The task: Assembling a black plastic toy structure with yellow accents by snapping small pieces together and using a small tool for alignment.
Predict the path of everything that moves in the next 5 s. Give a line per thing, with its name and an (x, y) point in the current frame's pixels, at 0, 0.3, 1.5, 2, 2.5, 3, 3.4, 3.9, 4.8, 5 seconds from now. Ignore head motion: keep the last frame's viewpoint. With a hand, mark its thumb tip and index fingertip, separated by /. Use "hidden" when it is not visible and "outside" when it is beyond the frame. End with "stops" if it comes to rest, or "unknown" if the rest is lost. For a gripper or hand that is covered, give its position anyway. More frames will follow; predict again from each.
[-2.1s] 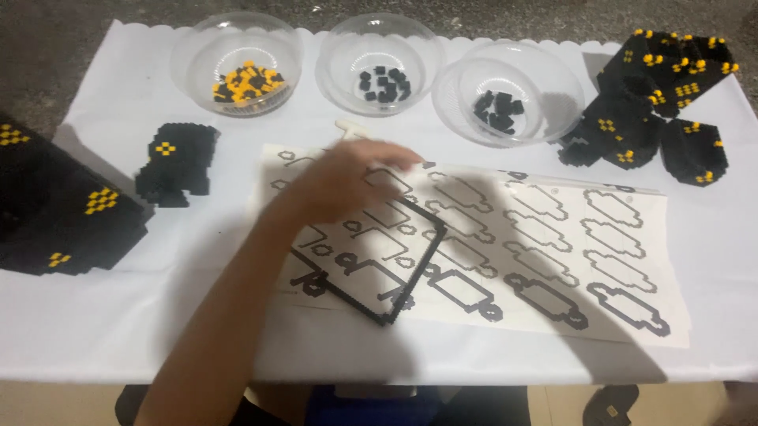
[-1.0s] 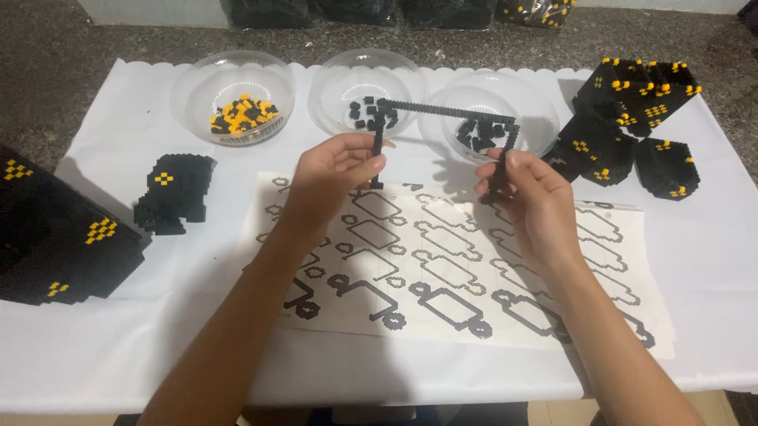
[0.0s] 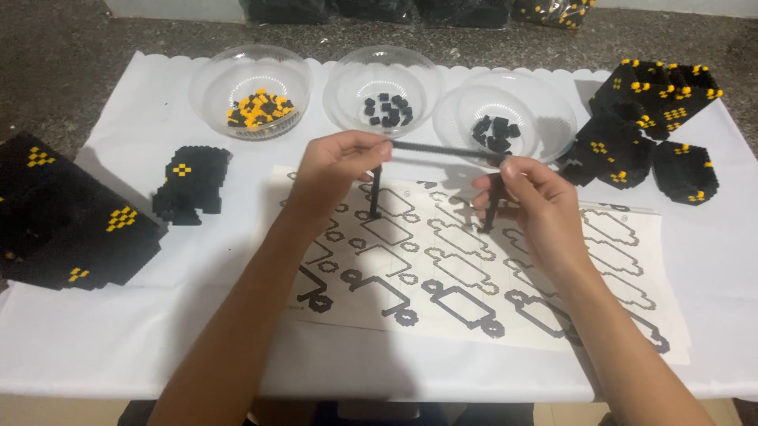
black U-shaped brick frame: (443, 150) (444, 168) (424, 184) (406, 213) stops
small white plastic hammer: hidden hidden hidden (334, 144) (382, 214) (392, 195) (392, 196) (339, 204) (355, 164) (397, 141)
left hand: (393, 144)/(390, 143) (399, 161)/(395, 159) (358, 134)/(350, 131) (324, 167)/(322, 169) (363, 227)/(370, 208) (358, 219)/(374, 201) (356, 214)/(374, 202) (330, 210)/(347, 201) (319, 179)/(332, 169) (369, 149)/(385, 146)
right hand: (505, 168)/(484, 166) (502, 167)/(488, 176) (474, 193)/(466, 200) (449, 232)/(451, 213) (452, 239)/(449, 214) (454, 241)/(450, 219) (453, 238)/(449, 214) (452, 237)/(446, 213) (464, 216)/(457, 208) (466, 218)/(460, 199)

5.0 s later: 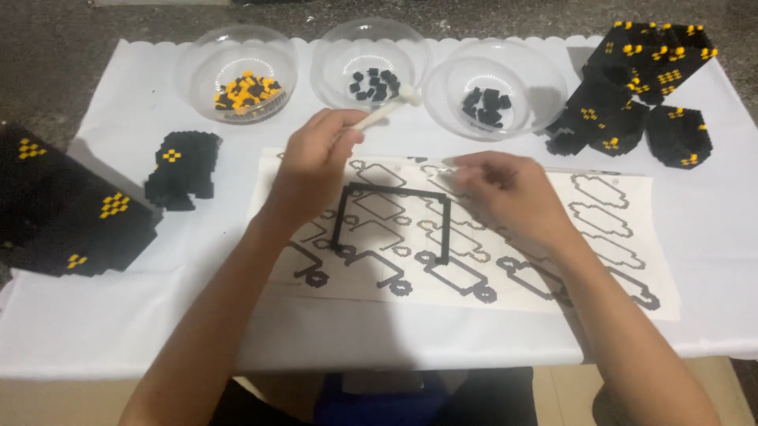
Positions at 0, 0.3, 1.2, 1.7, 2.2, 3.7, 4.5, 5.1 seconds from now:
black U-shaped brick frame: (398, 191) (403, 189) (379, 201) (365, 225) (369, 240) stops
small white plastic hammer: (381, 114) (390, 168) (392, 175) (390, 177) (391, 162) (378, 163) (403, 176) (372, 151)
left hand: (353, 123)/(370, 119) (378, 171)/(373, 168) (380, 185)/(371, 179) (383, 187)/(374, 176) (370, 158)/(378, 165) (361, 160)/(368, 162) (388, 173)/(392, 167) (365, 151)/(363, 157)
right hand: (454, 189)/(449, 171) (436, 228)/(438, 182) (447, 192)/(435, 180) (430, 220)/(424, 180) (428, 207)/(423, 185) (442, 213)/(436, 183) (441, 204)/(430, 171) (439, 198)/(431, 174)

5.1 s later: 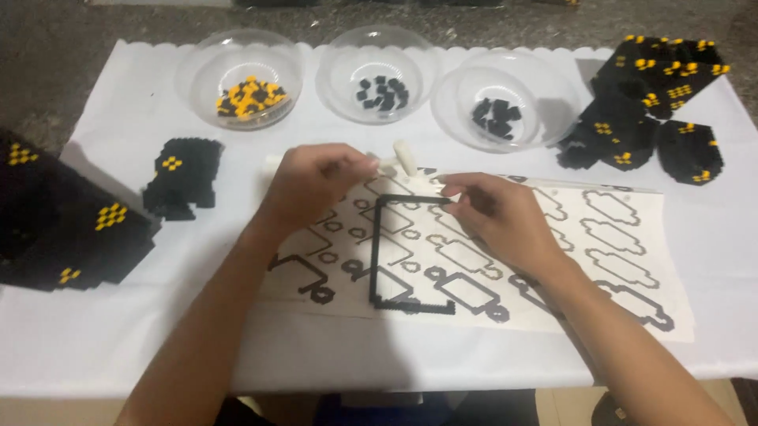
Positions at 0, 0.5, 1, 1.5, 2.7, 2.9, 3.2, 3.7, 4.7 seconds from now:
black U-shaped brick frame: (375, 251) (383, 257) (386, 273) (380, 243) (357, 264) stops
small white plastic hammer: (385, 163) (392, 170) (388, 174) (364, 148) (398, 164) (393, 176) (404, 209) (397, 242) (326, 111)
left hand: (377, 164)/(375, 169) (388, 210)/(378, 190) (365, 208)/(362, 195) (369, 178)/(350, 182) (370, 170)/(379, 170) (368, 177)/(377, 178) (382, 204)/(384, 203) (389, 235)/(385, 233) (310, 125)/(321, 135)
right hand: (452, 212)/(444, 188) (449, 203)/(439, 181) (456, 197)/(446, 176) (428, 248)/(435, 181) (425, 272)/(422, 232) (416, 280)/(427, 195) (412, 273)/(415, 186) (419, 283)/(414, 192) (399, 271)/(385, 249)

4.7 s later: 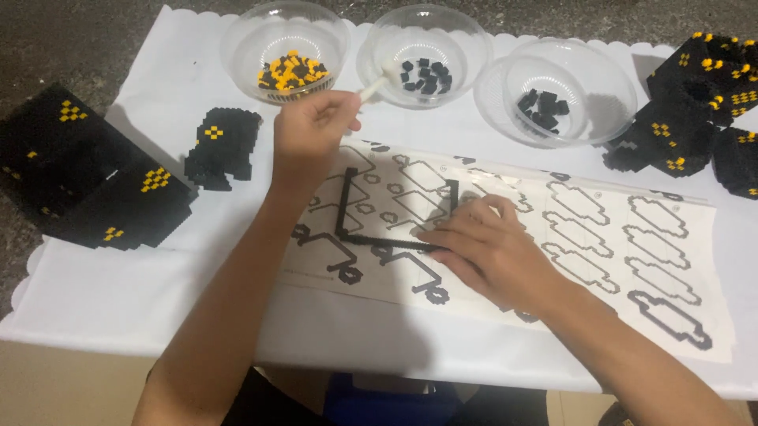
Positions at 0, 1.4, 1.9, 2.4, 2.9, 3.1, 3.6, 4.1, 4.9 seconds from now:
black U-shaped brick frame: (391, 244) (548, 176) (489, 86) (502, 64) (504, 56) (506, 55) (521, 104) (506, 125) (473, 158)
small white plastic hammer: (372, 89) hidden (417, 208) stops
left hand: (355, 102)/(363, 114) (474, 210)/(486, 185) (432, 152)/(435, 139) (433, 142)/(435, 131) (418, 149)/(415, 141) (419, 152)/(418, 146) (418, 177)/(425, 160) (425, 153)/(431, 143) (423, 145)/(421, 164)
right hand: (432, 258)/(420, 234) (517, 188)/(498, 177) (558, 157)/(574, 128) (553, 153)/(528, 149) (546, 157)/(525, 147) (547, 156)/(530, 142) (590, 147)/(562, 131) (577, 152)/(547, 143) (539, 166)/(512, 172)

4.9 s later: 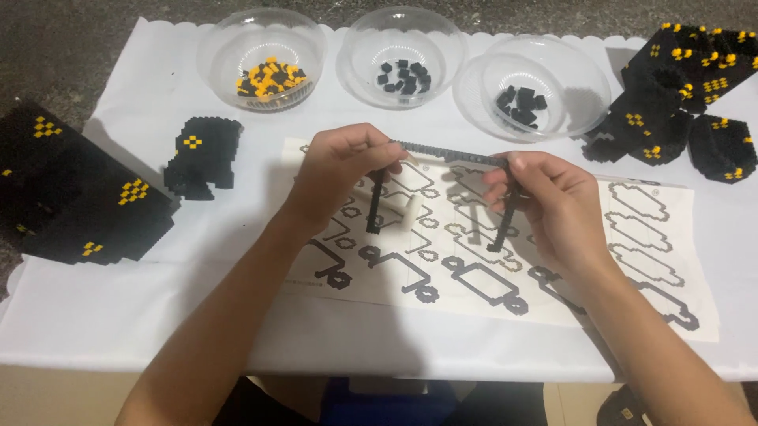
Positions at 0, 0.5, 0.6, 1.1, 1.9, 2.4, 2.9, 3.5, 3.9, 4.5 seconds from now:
black U-shaped brick frame: (450, 155) (448, 154) (448, 154) (453, 154) (460, 140) (462, 143) (449, 154) (445, 154) (447, 152) (450, 149)
right hand: (516, 160)/(491, 168) (512, 161)/(491, 167) (509, 162)/(489, 169) (516, 158)/(495, 158) (530, 147)/(509, 145) (532, 148)/(508, 146) (516, 159)/(494, 161) (512, 159)/(487, 164) (509, 158)/(492, 171) (504, 156)/(491, 176)

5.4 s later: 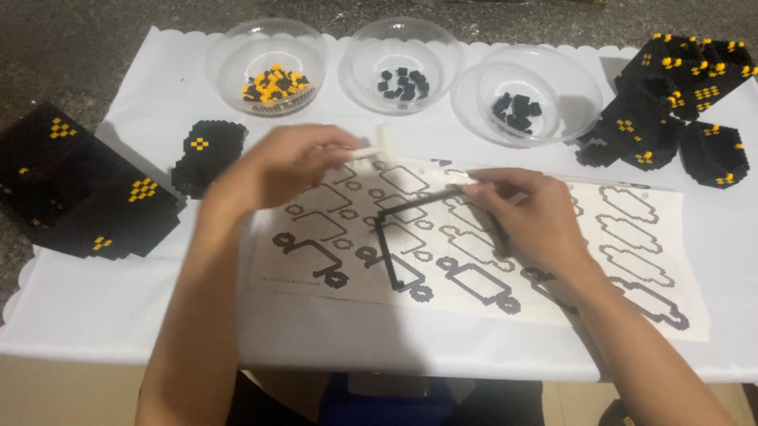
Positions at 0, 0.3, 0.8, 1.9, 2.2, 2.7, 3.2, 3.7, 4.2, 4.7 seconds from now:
black U-shaped brick frame: (424, 201) (417, 202) (422, 210) (417, 196) (418, 196) (426, 187) (445, 148) stops
small white plastic hammer: (365, 151) (424, 179) (435, 168) (343, 176) (331, 181) (362, 167) hidden hidden hidden hidden
left hand: (352, 144)/(365, 150) (400, 172)/(413, 167) (405, 189)/(424, 171) (323, 190)/(336, 179) (306, 199)/(315, 186) (352, 168)/(353, 163) (392, 135)/(391, 117) (393, 142)/(392, 128) (394, 141)/(394, 128) (396, 147)/(394, 132)
right hand: (464, 195)/(468, 190) (471, 203)/(464, 187) (472, 205)/(469, 187) (470, 214)/(460, 188) (469, 214)/(462, 191) (476, 206)/(467, 183) (500, 167)/(501, 145) (510, 164)/(512, 144) stops

